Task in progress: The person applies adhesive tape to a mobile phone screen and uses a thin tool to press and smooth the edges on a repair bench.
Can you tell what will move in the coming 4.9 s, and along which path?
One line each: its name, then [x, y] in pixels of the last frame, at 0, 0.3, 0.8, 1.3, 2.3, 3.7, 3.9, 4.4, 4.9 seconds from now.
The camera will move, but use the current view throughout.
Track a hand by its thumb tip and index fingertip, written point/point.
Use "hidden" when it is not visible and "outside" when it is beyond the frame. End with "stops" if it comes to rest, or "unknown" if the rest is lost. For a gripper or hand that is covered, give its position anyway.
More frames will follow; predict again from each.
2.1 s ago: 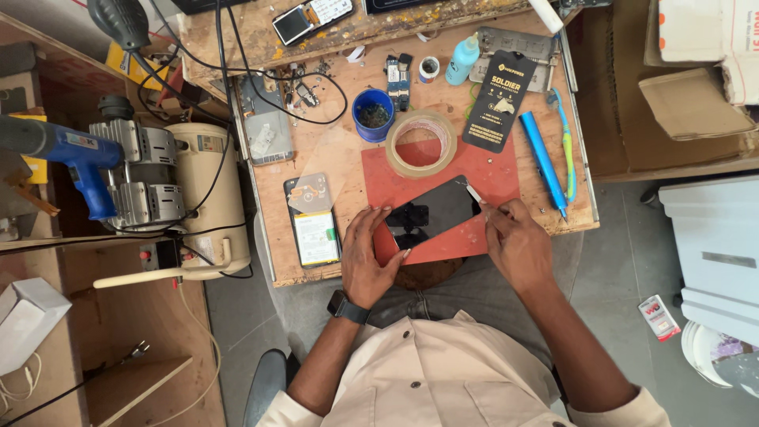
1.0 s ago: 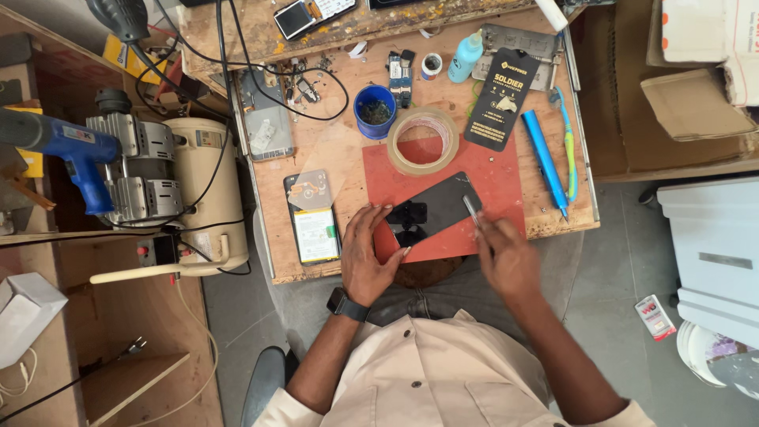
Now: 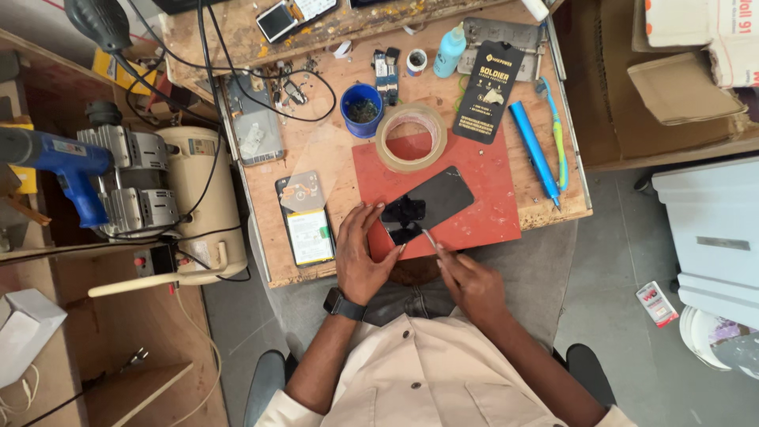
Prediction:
black phone screen: [427, 205] [426, 206] [426, 207] [427, 207] [428, 203] [415, 218] stops
thin metal blade tool: [435, 246] [445, 245] [427, 253] [421, 259] [422, 254] [404, 220] [402, 214] [403, 218] [405, 224]
left hand: [400, 248]/[371, 207] [397, 250]/[373, 207] [395, 250]/[374, 207] [393, 246]/[374, 208] [400, 251]/[379, 211] [388, 246]/[366, 194] stops
right hand: [449, 257]/[448, 239] [445, 262]/[444, 244] [435, 269]/[432, 249] [430, 273]/[427, 254] [435, 266]/[433, 247] [413, 226]/[409, 218] [410, 226]/[407, 218] [413, 231]/[410, 223] [414, 231]/[411, 224]

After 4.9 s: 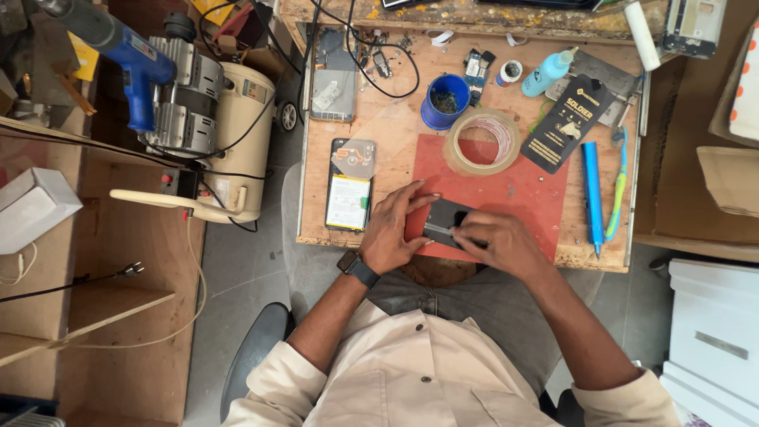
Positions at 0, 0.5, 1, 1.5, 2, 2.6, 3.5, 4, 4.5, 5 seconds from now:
left hand: [428, 245]/[426, 184] [428, 245]/[423, 183] [427, 245]/[427, 187] [427, 246]/[425, 185] [426, 244]/[422, 183] [429, 246]/[423, 181] [431, 246]/[419, 178] [430, 247]/[418, 177] stops

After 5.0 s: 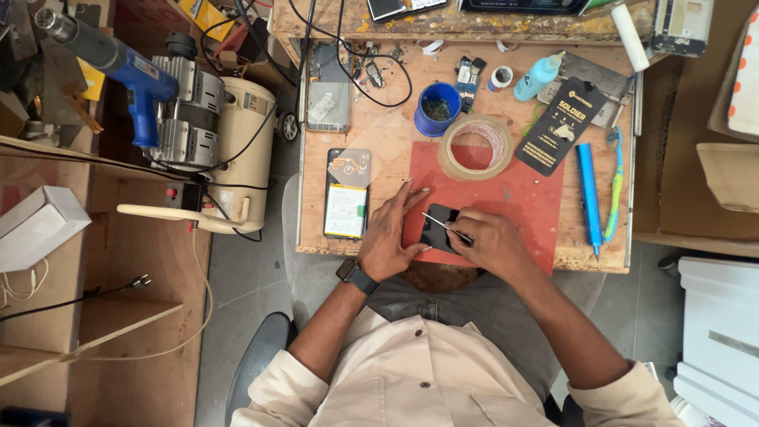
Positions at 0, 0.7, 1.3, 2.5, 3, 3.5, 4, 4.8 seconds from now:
black phone screen: [463, 235] [462, 236] [461, 235] [464, 234] [463, 235] [483, 226] [485, 229] [485, 233]
thin metal blade tool: [446, 227] [456, 218] [454, 218] [447, 240] [449, 239] [493, 241] [461, 247] [478, 244]
left hand: [428, 252]/[408, 178] [427, 253]/[410, 179] [427, 253]/[409, 178] [425, 252]/[417, 185] [427, 253]/[423, 192] [446, 260]/[433, 211] [447, 263]/[432, 203] [443, 264]/[440, 212]
right hand: [452, 230]/[455, 224] [458, 229]/[459, 223] [457, 227]/[458, 219] [454, 241]/[456, 235] [459, 243]/[459, 235] [489, 248]/[495, 241] [468, 254]/[473, 246] [471, 258]/[472, 250]

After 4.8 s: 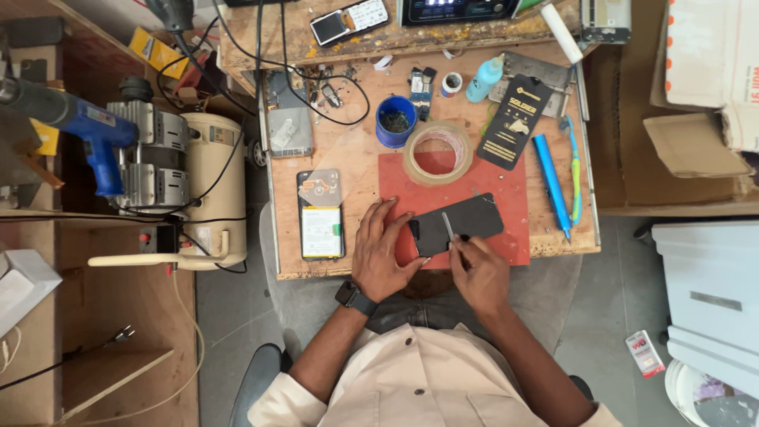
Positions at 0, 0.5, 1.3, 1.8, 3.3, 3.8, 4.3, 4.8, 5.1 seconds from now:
thin metal blade tool: [452, 237] [444, 232] [463, 230] [450, 234] [494, 220] [497, 223] [500, 221] [525, 231] [520, 248]
left hand: [422, 261]/[410, 212] [422, 262]/[402, 204] [430, 258]/[414, 220] [430, 260]/[418, 224] [430, 261]/[423, 220] stops
right hand: [447, 251]/[447, 243] [444, 238]/[445, 235] [456, 240]/[458, 231] [457, 240]/[457, 233] [492, 229]/[496, 226] [489, 230]/[495, 222] [489, 231]/[494, 225] [523, 241]/[529, 231] [519, 257]/[525, 245]

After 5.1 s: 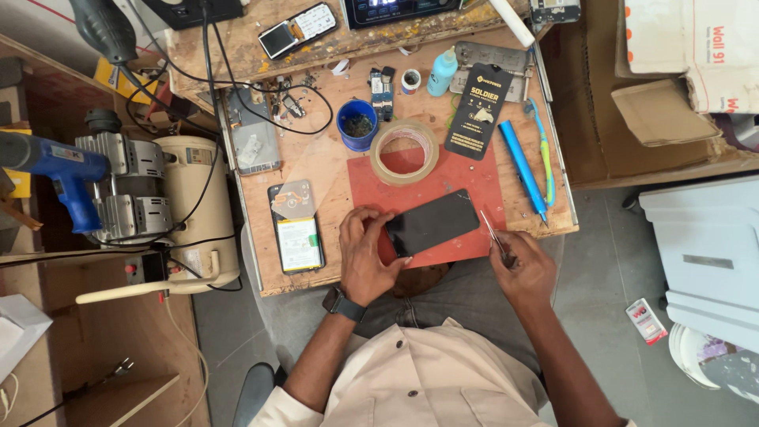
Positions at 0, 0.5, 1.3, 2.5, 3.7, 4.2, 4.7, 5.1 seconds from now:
black phone screen: [432, 223] [433, 222] [434, 228] [433, 228] [415, 225] stops
thin metal blade tool: [493, 235] [485, 247] [488, 245] [483, 240] [500, 239] [482, 246] [483, 248] [472, 256]
left hand: [406, 262]/[391, 214] [406, 260]/[391, 215] [408, 263]/[393, 224] [407, 263]/[392, 226] [384, 260]/[374, 212] stops
right hand: [494, 244]/[498, 231] [484, 255]/[488, 242] [481, 254]/[484, 242] [467, 252]/[469, 242] [502, 247]/[501, 233] [485, 255]/[480, 242] [484, 259]/[479, 247] [477, 261]/[474, 247]

